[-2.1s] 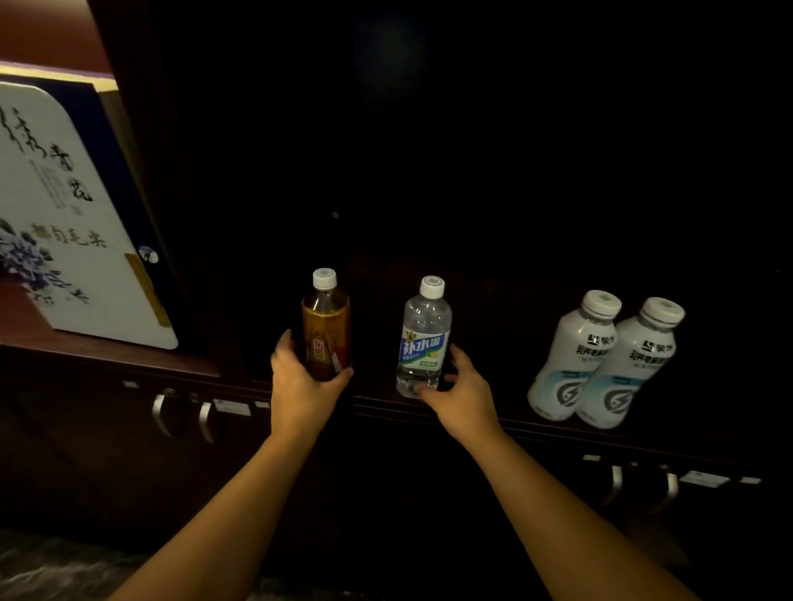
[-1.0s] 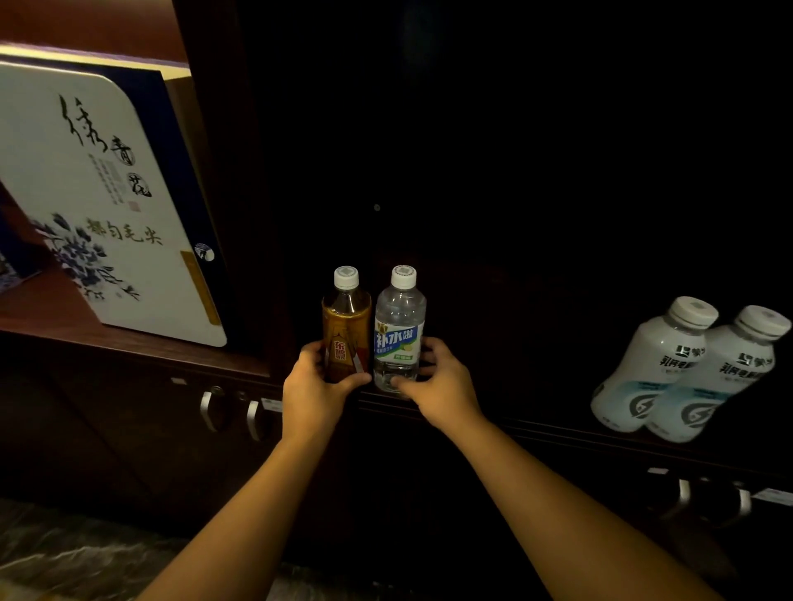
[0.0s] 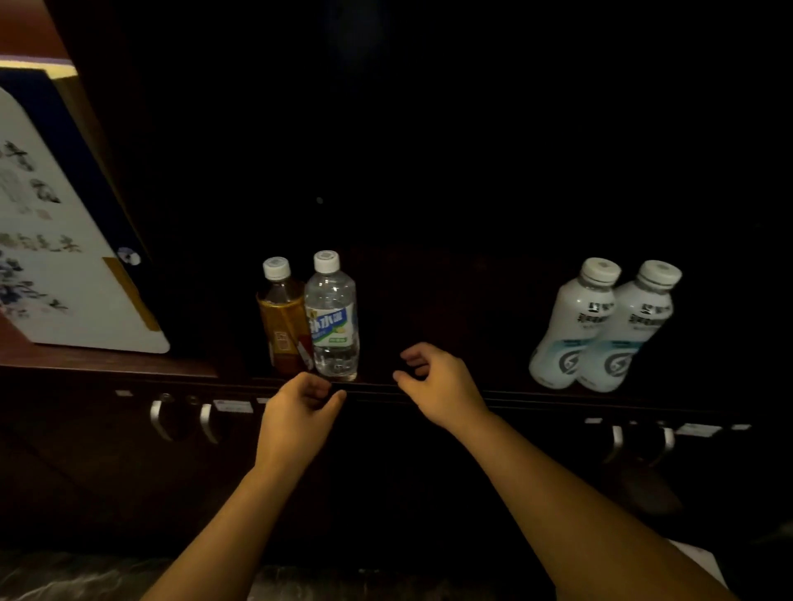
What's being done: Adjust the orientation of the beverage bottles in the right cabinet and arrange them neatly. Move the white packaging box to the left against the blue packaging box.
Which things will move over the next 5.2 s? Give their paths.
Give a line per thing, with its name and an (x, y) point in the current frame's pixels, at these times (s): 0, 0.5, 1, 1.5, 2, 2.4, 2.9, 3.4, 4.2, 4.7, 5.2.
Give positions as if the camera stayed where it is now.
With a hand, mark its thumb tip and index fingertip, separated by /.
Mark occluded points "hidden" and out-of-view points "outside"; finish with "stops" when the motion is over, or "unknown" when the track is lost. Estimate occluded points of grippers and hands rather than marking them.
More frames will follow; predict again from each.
white bottle with teal band: (574, 325) (574, 325) (573, 321) (542, 322) (486, 317) (444, 316) (400, 314) (390, 313) (382, 313) stops
white bottle with teal band: (628, 327) (628, 327) (625, 326) (594, 328) (536, 324) (494, 318) (448, 315) (439, 314) (432, 316) (432, 315) (432, 321)
left hand: (342, 395)/(328, 392) (522, 374)/(505, 356) (579, 379)/(546, 342) (544, 377)/(518, 340) (489, 372)/(464, 333) (452, 370)/(428, 330) (405, 375)/(376, 346) (404, 367)/(371, 348) (397, 365)/(367, 352) (385, 386)/(359, 360) (244, 399)/(229, 379)
right hand: (394, 372)/(401, 354) (564, 382)/(571, 376) (598, 376)/(631, 343) (572, 375)/(595, 350) (515, 370)/(540, 344) (478, 365)/(502, 340) (433, 363)/(457, 339) (423, 364)/(448, 341) (414, 365)/(443, 342) (417, 369)/(448, 345) (327, 381)/(337, 370)

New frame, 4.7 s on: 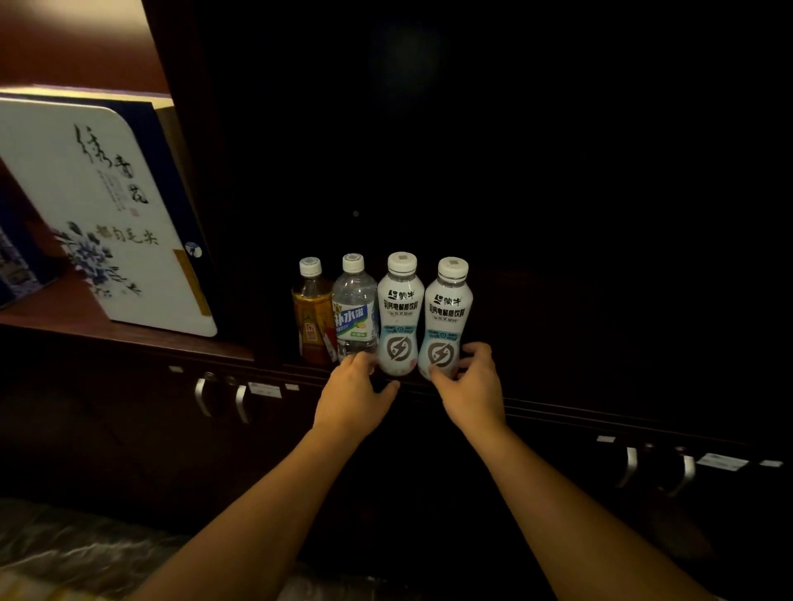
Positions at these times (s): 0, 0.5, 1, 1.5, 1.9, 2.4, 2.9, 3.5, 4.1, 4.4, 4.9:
white box with blue floral print: (114, 217) (114, 217) (114, 217) (147, 214) (150, 213) (126, 210) (74, 205) (35, 202) (7, 197) (20, 198) (40, 199)
blue box with patterned bands: (19, 258) (19, 258) (19, 258) (19, 258) (19, 258) (19, 258) (19, 258) (19, 258) (19, 258) outside outside
left hand: (397, 381)/(376, 355) (273, 377)/(261, 360) (128, 335)/(88, 303) (126, 319)/(89, 284) (132, 312)/(101, 290) (117, 307)/(83, 287) (63, 302)/(30, 282) (4, 292)/outside outside outside outside
right hand: (428, 368)/(459, 348) (344, 367)/(354, 359) (197, 336)/(227, 306) (197, 317)/(246, 302) (205, 311)/(239, 302) (188, 309)/(216, 301) (137, 303)/(166, 294) (100, 299)/(135, 293) (38, 279)/(89, 254) (48, 278)/(99, 261) (56, 278)/(117, 268)

